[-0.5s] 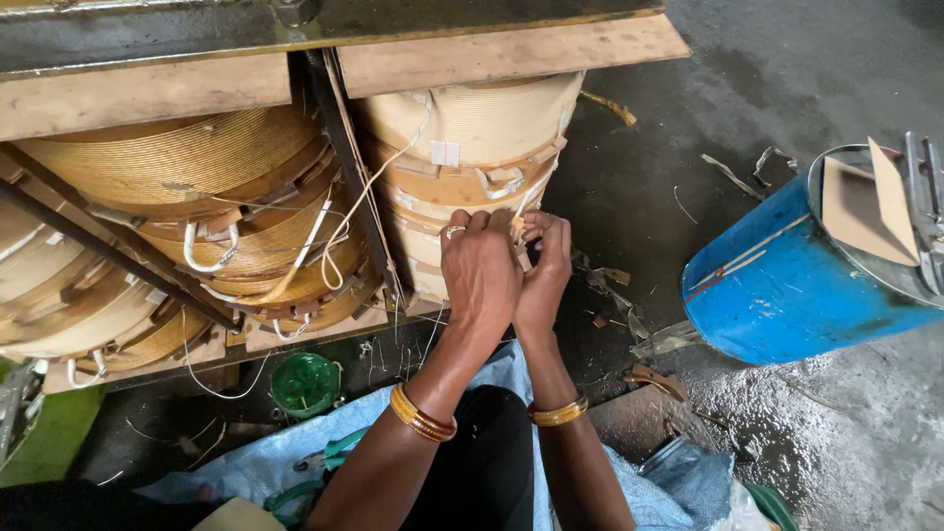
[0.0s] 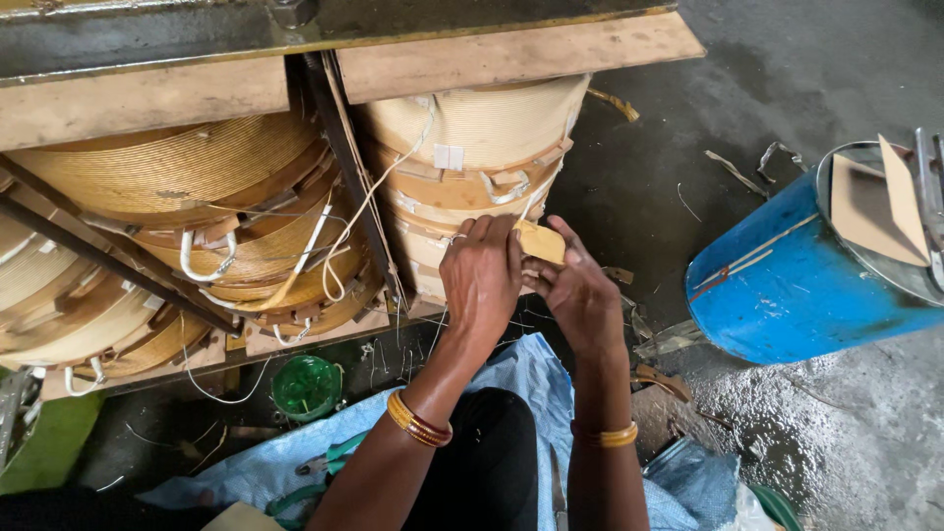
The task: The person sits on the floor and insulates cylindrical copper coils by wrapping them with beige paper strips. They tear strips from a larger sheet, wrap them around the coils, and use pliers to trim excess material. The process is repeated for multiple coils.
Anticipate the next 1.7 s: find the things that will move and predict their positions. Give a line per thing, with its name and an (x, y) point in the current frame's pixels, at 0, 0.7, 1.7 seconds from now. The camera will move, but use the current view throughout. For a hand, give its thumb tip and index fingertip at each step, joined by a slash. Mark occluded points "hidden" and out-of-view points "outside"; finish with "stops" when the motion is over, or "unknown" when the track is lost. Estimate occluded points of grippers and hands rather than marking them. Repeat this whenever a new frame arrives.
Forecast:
beige paper strip: (540, 242) (539, 221) (512, 232)
right hand: (562, 261)/(549, 227) (548, 207)/(543, 224) (534, 233)/(517, 216)

